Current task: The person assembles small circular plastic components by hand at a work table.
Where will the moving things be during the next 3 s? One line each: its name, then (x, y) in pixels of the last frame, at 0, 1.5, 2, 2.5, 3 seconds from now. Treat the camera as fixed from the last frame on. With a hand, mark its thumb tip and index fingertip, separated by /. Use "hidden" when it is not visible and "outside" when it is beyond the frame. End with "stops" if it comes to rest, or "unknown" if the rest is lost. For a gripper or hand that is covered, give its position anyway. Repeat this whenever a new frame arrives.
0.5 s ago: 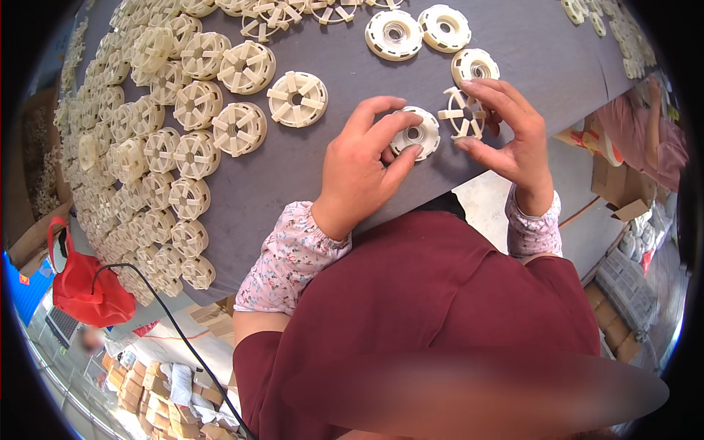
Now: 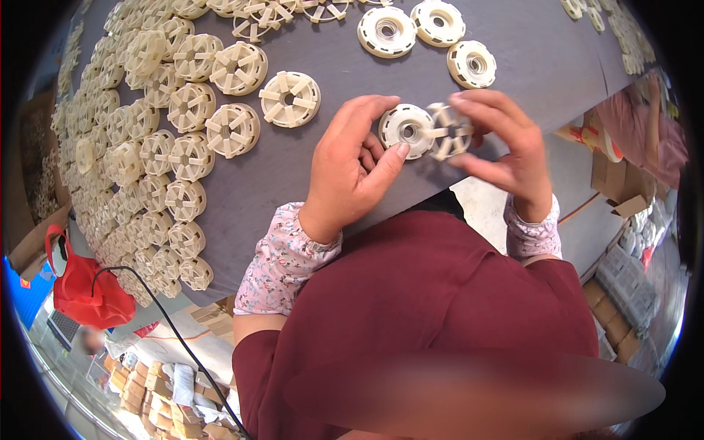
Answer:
white round slotted plastic base: (407, 131) (309, 143) stops
cream spoked plastic cap: (449, 131) (308, 140) stops
white round slotted plastic base: (386, 32) (414, 109) (405, 137) (405, 142) (409, 136)
cream spoked plastic cap: hidden (497, 35) (465, 111) (409, 139) (410, 134)
left hand: (406, 153)/(395, 105) (417, 142)/(410, 87) (404, 172)/(402, 108) (392, 165)/(390, 108) (401, 155)/(397, 99)
right hand: (452, 155)/(450, 103) (505, 55)/(509, 37) (473, 140)/(463, 76) (426, 160)/(398, 119) (417, 159)/(400, 113)

